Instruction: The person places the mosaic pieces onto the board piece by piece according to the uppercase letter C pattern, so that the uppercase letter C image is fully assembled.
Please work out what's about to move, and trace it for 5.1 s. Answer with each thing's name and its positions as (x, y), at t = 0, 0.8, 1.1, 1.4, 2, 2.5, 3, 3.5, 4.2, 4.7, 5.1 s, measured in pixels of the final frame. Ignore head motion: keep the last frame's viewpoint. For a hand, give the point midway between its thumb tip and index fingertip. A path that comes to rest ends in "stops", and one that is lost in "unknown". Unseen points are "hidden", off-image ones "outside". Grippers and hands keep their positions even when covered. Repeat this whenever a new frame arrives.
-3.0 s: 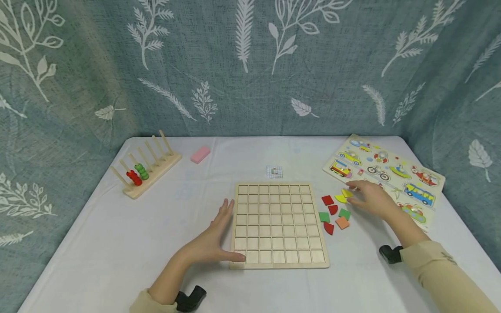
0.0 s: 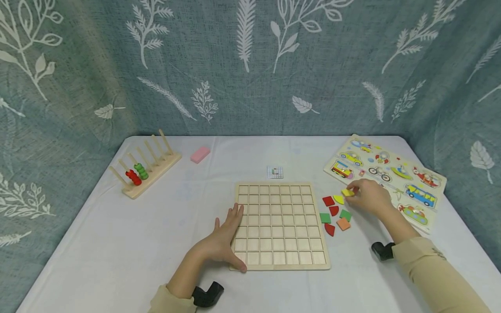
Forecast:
yellow quarter-circle mosaic piece: (348, 193) (335, 193) (330, 193) (325, 193) (318, 194) (310, 193) (299, 195) (291, 196) (277, 197) (270, 197) (268, 196)
right hand: (334, 194) (324, 194) (318, 194) (314, 194) (307, 194) (299, 194) (290, 195) (282, 195) (269, 197) (262, 196) (260, 193)

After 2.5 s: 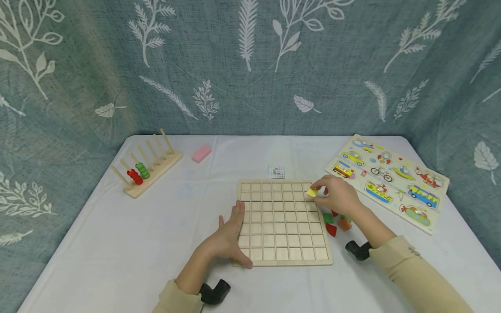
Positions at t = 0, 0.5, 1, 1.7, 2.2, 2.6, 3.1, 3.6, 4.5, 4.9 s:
yellow quarter-circle mosaic piece: (312, 193) (301, 195) (292, 196) (279, 197) (272, 197) (270, 195) stops
right hand: (301, 193) (292, 195) (284, 195) (270, 196) (264, 196) (261, 193) stops

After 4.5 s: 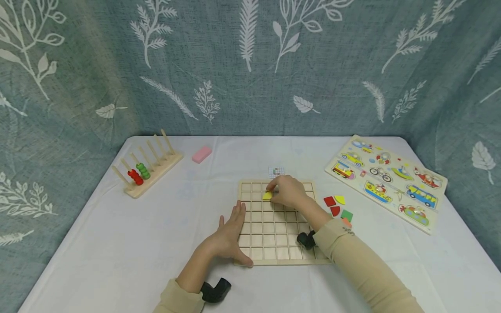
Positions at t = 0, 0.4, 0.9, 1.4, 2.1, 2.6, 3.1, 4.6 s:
right hand: (258, 194) (259, 193) (261, 191) (269, 189) (283, 187) (295, 186) (304, 188) (319, 198)

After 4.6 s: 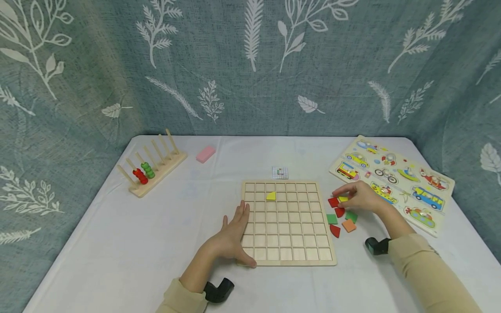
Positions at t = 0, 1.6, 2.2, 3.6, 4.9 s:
red square mosaic piece: (333, 202) (332, 199) (324, 197) (296, 192) (282, 195)
right hand: (323, 198) (321, 198) (313, 195) (287, 190) (272, 194)

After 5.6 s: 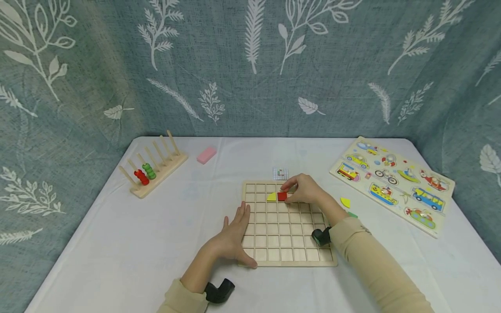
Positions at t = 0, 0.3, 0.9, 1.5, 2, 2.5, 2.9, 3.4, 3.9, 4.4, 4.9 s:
right hand: (272, 195) (272, 195) (274, 195) (289, 192) (308, 194) (318, 198) (326, 200) (331, 201) stops

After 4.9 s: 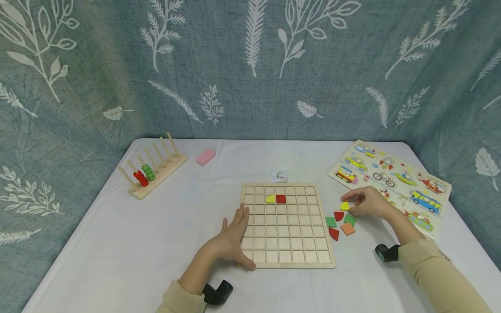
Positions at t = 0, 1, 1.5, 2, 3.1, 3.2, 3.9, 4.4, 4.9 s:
yellow quarter-circle mosaic piece: (344, 206) (343, 202) (337, 200) (329, 200) (307, 195) (306, 195) (296, 197) (290, 198) (290, 198)
right hand: (332, 204) (330, 201) (324, 200) (316, 201) (293, 195) (292, 195) (283, 198) (279, 198) (279, 198)

